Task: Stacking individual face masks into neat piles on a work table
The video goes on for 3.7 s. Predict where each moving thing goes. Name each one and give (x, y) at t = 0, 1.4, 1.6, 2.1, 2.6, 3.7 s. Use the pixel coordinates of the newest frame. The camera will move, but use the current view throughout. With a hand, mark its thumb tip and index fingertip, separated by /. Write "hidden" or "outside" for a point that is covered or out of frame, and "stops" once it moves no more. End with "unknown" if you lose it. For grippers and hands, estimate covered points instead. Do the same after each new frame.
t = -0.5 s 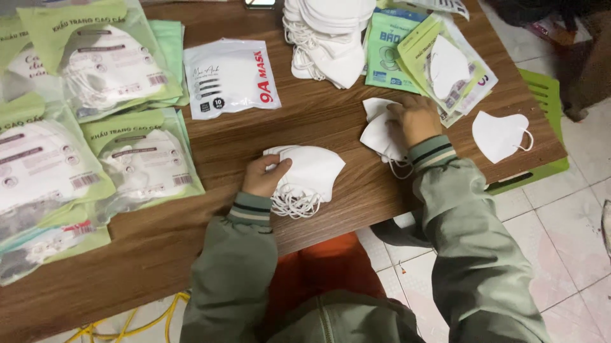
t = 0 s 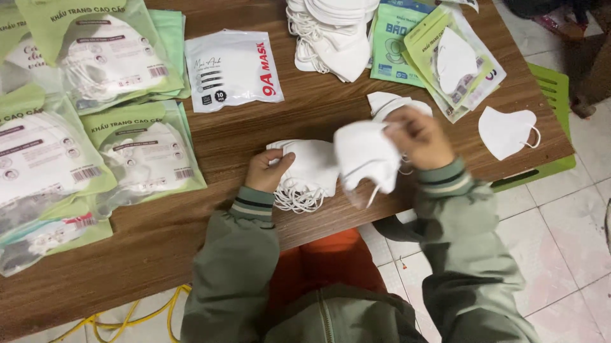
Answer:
stack of white face masks: (304, 172) (305, 172) (305, 172) (304, 171) (307, 170) (300, 149)
white folded face mask: (367, 154) (313, 162) (313, 162) (309, 161) hidden hidden
white folded face mask: hidden (391, 123) (392, 123) (370, 132) (316, 160) hidden
left hand: (291, 155)/(288, 153) (289, 154)/(285, 152) (290, 153)/(286, 151) (290, 152)/(285, 151) (297, 152)/(291, 148) (271, 125)/(284, 119)
right hand: (383, 128)/(381, 119) (393, 130)/(408, 90) (395, 129)/(409, 84) (385, 117)/(391, 115) (333, 146)/(338, 145) (300, 164)/(306, 129)

